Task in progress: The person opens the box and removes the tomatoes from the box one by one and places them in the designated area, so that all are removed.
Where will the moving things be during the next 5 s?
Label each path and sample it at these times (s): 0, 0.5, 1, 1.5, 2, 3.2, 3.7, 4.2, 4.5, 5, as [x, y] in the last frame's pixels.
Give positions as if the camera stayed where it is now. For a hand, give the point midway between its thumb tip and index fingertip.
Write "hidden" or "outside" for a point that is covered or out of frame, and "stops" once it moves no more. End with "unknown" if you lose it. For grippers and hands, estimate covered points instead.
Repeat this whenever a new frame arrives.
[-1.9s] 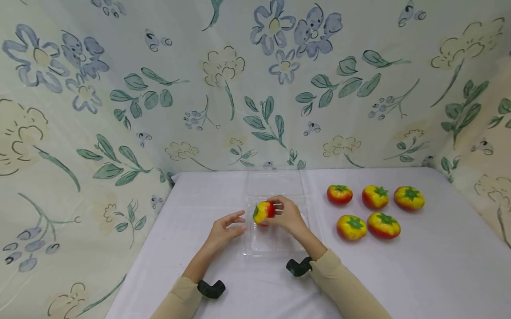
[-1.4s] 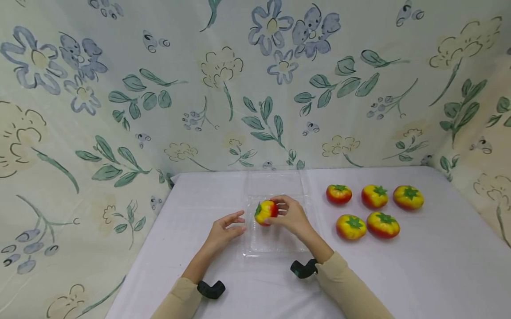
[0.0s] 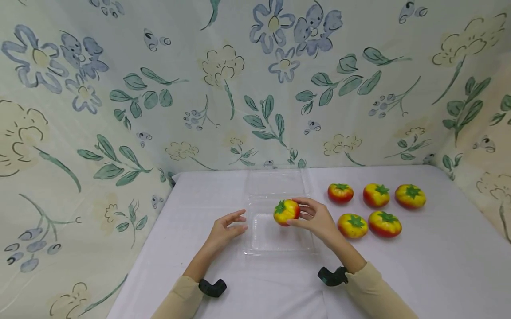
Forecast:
red and yellow tomato: [287, 212] [293, 213] [298, 215] [307, 213] [316, 212] [342, 205] [355, 203] [366, 202] [374, 199] [388, 201]
right hand: [295, 210] [302, 211] [308, 213] [317, 211] [328, 210] [355, 203] [367, 201] [379, 200] [389, 200] [402, 201]

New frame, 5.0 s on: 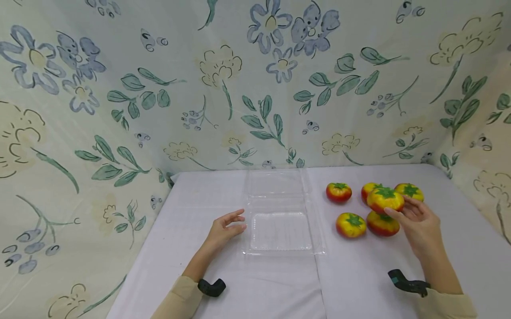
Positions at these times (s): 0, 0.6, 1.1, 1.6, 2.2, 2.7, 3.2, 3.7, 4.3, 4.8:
red and yellow tomato: [386, 200] [401, 203] [410, 206] [416, 209] [419, 213] [419, 216] [418, 218] [419, 219] stops
right hand: [400, 200] [416, 204] [424, 208] [431, 212] [435, 215] [435, 216] [436, 219] [438, 220] stops

